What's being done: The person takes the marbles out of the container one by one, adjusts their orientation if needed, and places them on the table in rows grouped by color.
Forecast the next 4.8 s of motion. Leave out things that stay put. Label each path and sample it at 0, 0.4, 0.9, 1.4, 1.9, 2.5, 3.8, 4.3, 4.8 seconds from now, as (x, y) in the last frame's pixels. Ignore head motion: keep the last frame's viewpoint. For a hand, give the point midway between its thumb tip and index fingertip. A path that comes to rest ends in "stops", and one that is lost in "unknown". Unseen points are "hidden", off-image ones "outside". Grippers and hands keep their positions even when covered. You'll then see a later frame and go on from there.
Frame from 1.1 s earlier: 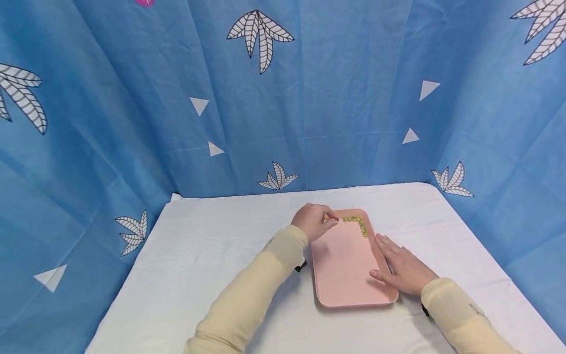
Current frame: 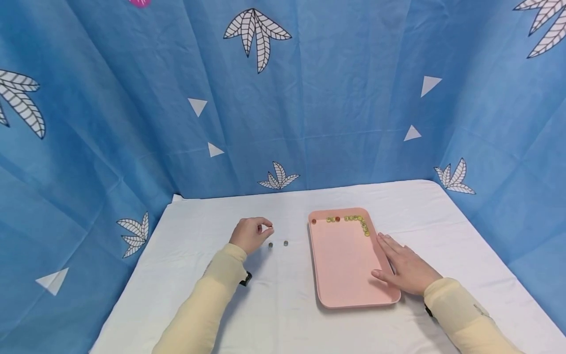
dark red glass marble: (272, 227) (258, 240) (255, 244) (255, 245) (254, 245) hidden hidden (254, 248) (254, 248)
left hand: (269, 229) (255, 241) (253, 247) (253, 248) (253, 248) (256, 240) (312, 216) (332, 211) (337, 215)

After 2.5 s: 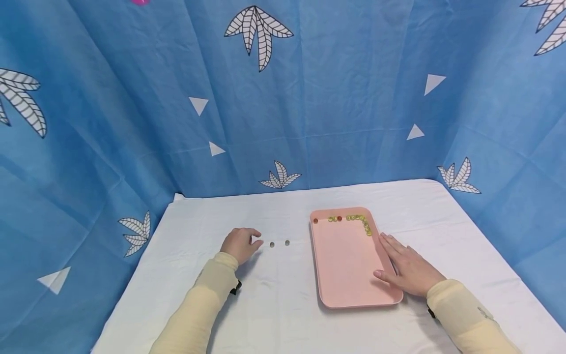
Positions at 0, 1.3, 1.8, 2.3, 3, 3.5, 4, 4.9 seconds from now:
left hand: (258, 240) (314, 216) (334, 211) (339, 215) (338, 220) (336, 221) (334, 223) (347, 227)

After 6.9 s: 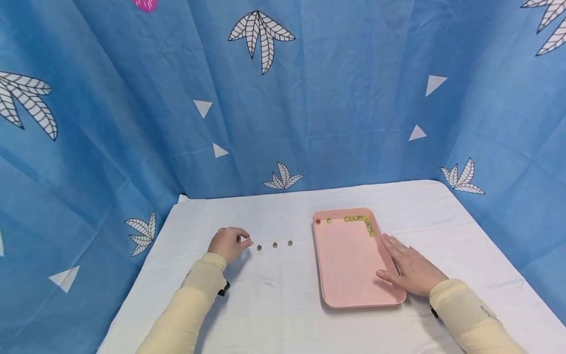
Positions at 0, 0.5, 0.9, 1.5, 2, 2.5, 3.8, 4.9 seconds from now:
red glass marble: (249, 238) (246, 246) (245, 247) hidden hidden (245, 249) stops
left hand: (248, 241) (243, 249) (244, 250) (245, 244) (268, 230) (305, 222) (314, 223) (315, 226)

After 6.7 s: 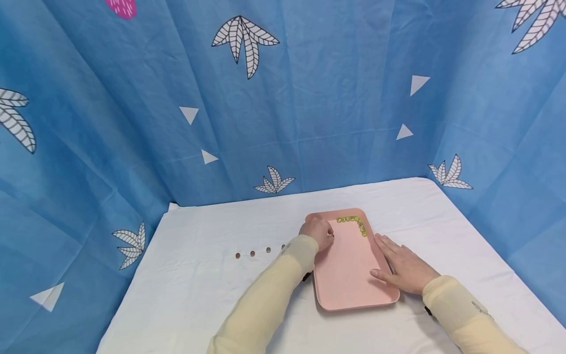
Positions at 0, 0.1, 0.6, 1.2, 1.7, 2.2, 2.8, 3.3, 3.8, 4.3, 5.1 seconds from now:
red glass marble: (332, 234) (333, 233) (319, 232) (252, 238) (225, 250) (222, 255) (222, 257) (222, 257) (222, 255) hidden hidden
left hand: (330, 237) (331, 235) (317, 234) (249, 241) (221, 252) (218, 257) (219, 260) (219, 258) (220, 257) (218, 254) (236, 243)

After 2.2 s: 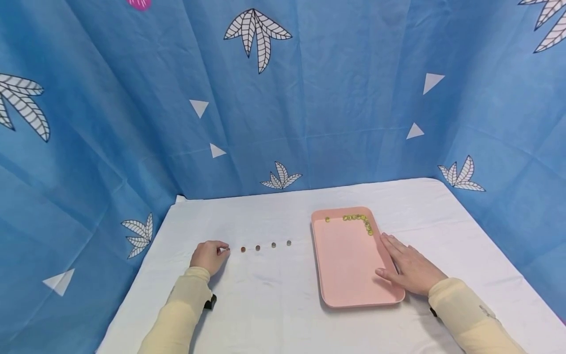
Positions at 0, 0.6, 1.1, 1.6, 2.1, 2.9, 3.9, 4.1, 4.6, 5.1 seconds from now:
left hand: (224, 251) (225, 253) (225, 252) (226, 251) (224, 248) (243, 238) (295, 226) (305, 223) (330, 220) (350, 225)

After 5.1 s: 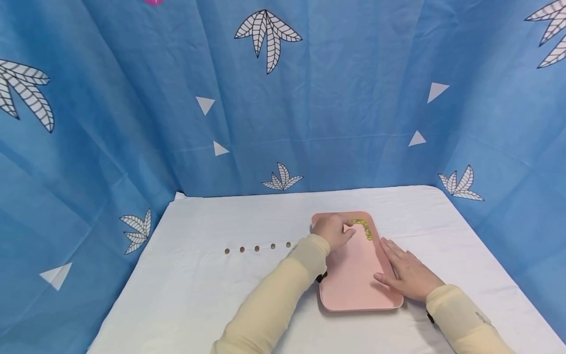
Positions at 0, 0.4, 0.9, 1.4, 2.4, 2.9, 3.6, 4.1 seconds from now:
yellow glass marble: (370, 237) (370, 237) (370, 237) (370, 237) (371, 234) (346, 226) (299, 239) (290, 255)
left hand: (352, 229) (365, 236) (366, 242) (368, 240) (369, 237) (343, 228) (298, 242) (288, 257)

